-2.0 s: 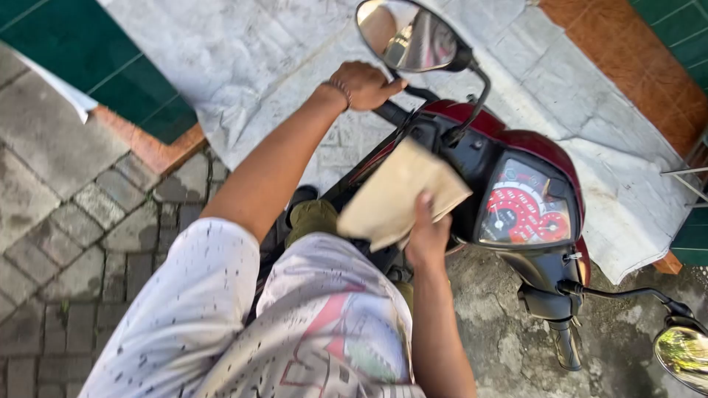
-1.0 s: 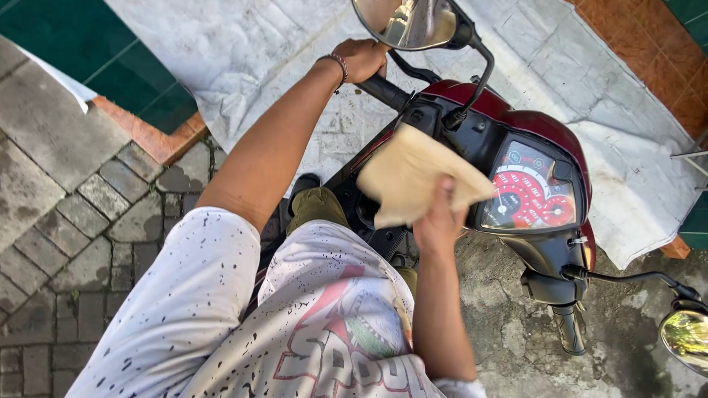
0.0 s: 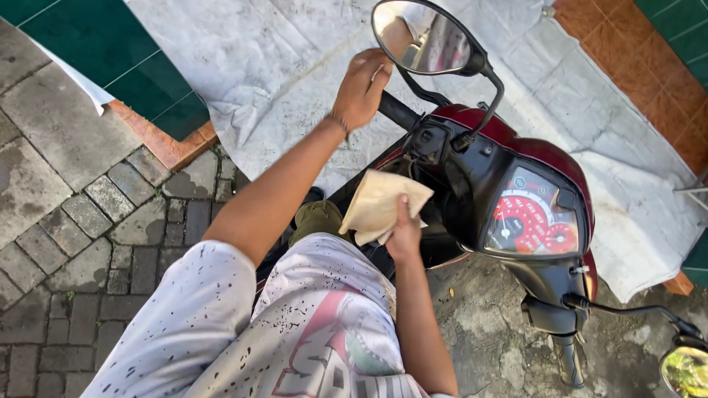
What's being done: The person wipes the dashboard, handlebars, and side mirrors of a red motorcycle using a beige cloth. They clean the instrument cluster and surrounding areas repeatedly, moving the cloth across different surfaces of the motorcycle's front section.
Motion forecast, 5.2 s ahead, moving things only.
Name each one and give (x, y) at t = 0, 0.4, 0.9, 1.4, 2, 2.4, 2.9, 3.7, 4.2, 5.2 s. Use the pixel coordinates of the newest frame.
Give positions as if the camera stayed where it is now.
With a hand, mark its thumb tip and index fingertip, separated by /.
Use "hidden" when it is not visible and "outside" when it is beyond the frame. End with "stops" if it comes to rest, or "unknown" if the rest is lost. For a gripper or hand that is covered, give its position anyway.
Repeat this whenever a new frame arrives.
beige cloth: (383, 206) (381, 183) (420, 174) (412, 157) (401, 145) (406, 146) (388, 150) (387, 140) (382, 137) (403, 197)
left hand: (388, 69)/(393, 63) (373, 188)/(379, 179) (417, 179)/(428, 164) (417, 157)/(410, 137) (415, 150)/(385, 135) (423, 155)/(392, 137) (403, 153)/(388, 138) (403, 130)/(386, 125) (397, 134)/(374, 125) (402, 180)/(401, 174)
right hand: (405, 198)/(392, 199) (380, 172)/(406, 160) (507, 177)/(523, 168) (491, 177)/(508, 170) (432, 168)/(463, 147) (429, 171)/(459, 142) (430, 165)/(461, 140) (428, 166)/(461, 140) (429, 165)/(463, 140) (407, 218)/(448, 183)

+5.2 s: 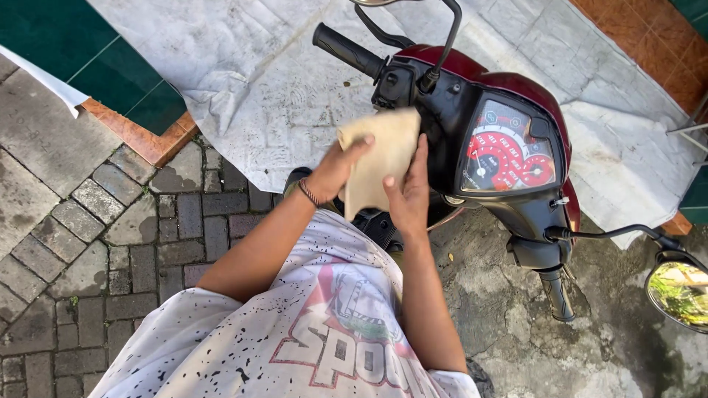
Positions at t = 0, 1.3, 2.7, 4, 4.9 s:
beige cloth: (379, 158) (433, 143) (473, 114) (358, 80) (503, 246)
left hand: (375, 140)/(377, 136) (413, 132)/(422, 116) (472, 143)/(500, 131) (374, 127)/(363, 97) (531, 245)/(554, 216)
right hand: (385, 177)/(423, 138) (431, 134)/(464, 111) (509, 158)/(564, 155) (482, 171)/(494, 151) (481, 252)/(485, 235)

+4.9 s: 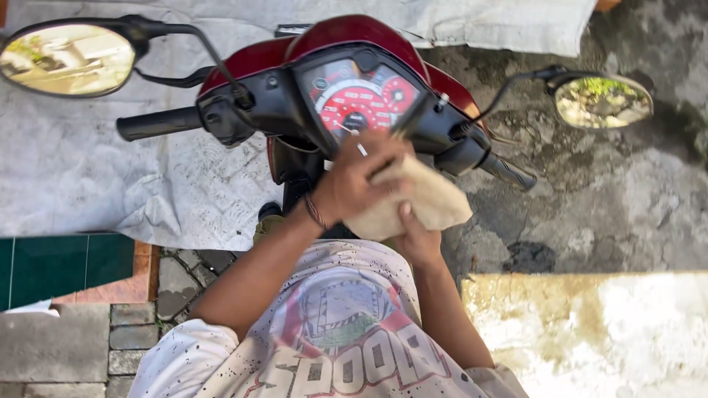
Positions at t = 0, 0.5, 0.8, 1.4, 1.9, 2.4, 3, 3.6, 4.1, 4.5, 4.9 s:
beige cloth: (412, 197) (408, 145) (411, 196) (357, 190) (368, 184) (514, 175) (343, 225) (244, 149) (331, 163) (379, 221) (436, 57)
left hand: (413, 191)/(413, 153) (377, 93)/(369, 63) (378, 101)/(370, 70) (379, 103)/(374, 76) (377, 101)/(374, 75) (375, 106)/(371, 80) (330, 149)/(339, 122) (294, 174)/(274, 161) (348, 189)/(361, 197) (368, 246)/(362, 231) (340, 84)/(311, 43)
right hand: (410, 207)/(407, 187) (376, 158)/(395, 129) (409, 204)/(412, 194) (344, 196)/(359, 170) (382, 172)/(363, 169) (472, 182)/(498, 181) (356, 228)/(349, 214) (353, 164)/(368, 134) (363, 162)/(382, 112) (401, 232)/(378, 179) (414, 83)/(444, 35)

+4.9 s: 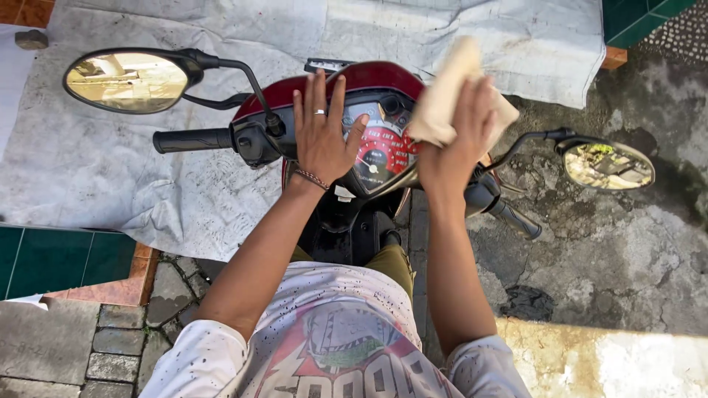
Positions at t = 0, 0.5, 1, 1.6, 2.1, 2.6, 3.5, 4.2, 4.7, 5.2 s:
beige cloth: (459, 97) (357, 63) (385, 180) (447, 131) (420, 232) (496, 199) (401, 207) (430, 180) (478, 131) (404, 212)
left hand: (364, 115)/(340, 76) (363, 137)/(313, 80) (339, 152)/(335, 83) (340, 128)/(347, 83) (436, 173)/(436, 124) (446, 187)/(444, 134) (431, 195)/(426, 125) (423, 198)/(424, 129) (391, 170)/(390, 130) (311, 191)/(310, 167)
right hand: (435, 119)/(469, 79) (355, 73)/(369, 72) (365, 211)/(362, 172) (415, 148)/(455, 115) (446, 229)/(439, 221) (468, 207)/(493, 181) (388, 220)/(408, 191) (401, 204)/(422, 165) (466, 122)/(487, 74) (398, 226)/(391, 190)

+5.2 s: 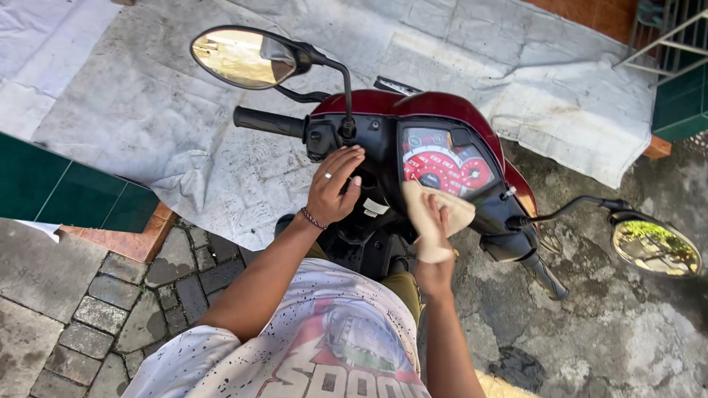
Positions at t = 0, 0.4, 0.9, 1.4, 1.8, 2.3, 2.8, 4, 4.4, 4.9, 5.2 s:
beige cloth: (437, 218) (423, 126) (413, 232) (665, 243) (564, 233) (355, 155) (169, 75) (352, 181) (703, 388) (589, 290) (660, 305)
left hand: (359, 175)/(365, 152) (312, 133)/(298, 107) (338, 156)/(344, 134) (664, 190)/(650, 167) (609, 164)/(609, 170) (345, 164)/(357, 152) (219, 76)/(166, 58) (337, 188)/(335, 200) (481, 201)/(488, 190) (660, 238)/(633, 242) (609, 248)/(610, 240)
right hand: (428, 230)/(430, 195) (392, 138)/(396, 95) (409, 250)/(391, 213) (624, 220)/(692, 259) (547, 246)/(559, 231) (359, 145)/(420, 99) (227, 36)/(223, 54) (334, 210)/(367, 152) (700, 341)/(698, 377) (593, 295)/(582, 281) (632, 302)/(653, 309)

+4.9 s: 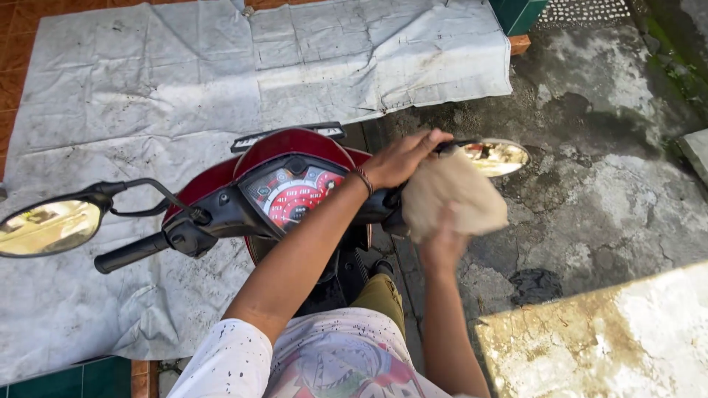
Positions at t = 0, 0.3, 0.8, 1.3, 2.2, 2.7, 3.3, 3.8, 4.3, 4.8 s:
beige cloth: (454, 197) (513, 174) (536, 242) (423, 217) (80, 251) (18, 297) (178, 231) (308, 144) (329, 217) (287, 178)
left hand: (438, 130)/(451, 140) (434, 157)/(445, 147) (423, 160)/(439, 157) (362, 198)/(369, 158) (141, 241)/(128, 238) (101, 278)/(83, 278) (159, 254)/(163, 237) (233, 199)/(229, 169) (251, 179)/(240, 154) (239, 174)/(231, 151)
right hand: (452, 201)/(451, 192) (491, 185)/(513, 179) (522, 245)/(521, 258) (424, 235)/(430, 211) (62, 196)/(77, 204) (90, 165)/(78, 183) (196, 244)/(173, 207) (305, 168)/(276, 134) (330, 228)/(329, 247) (271, 205)/(264, 173)

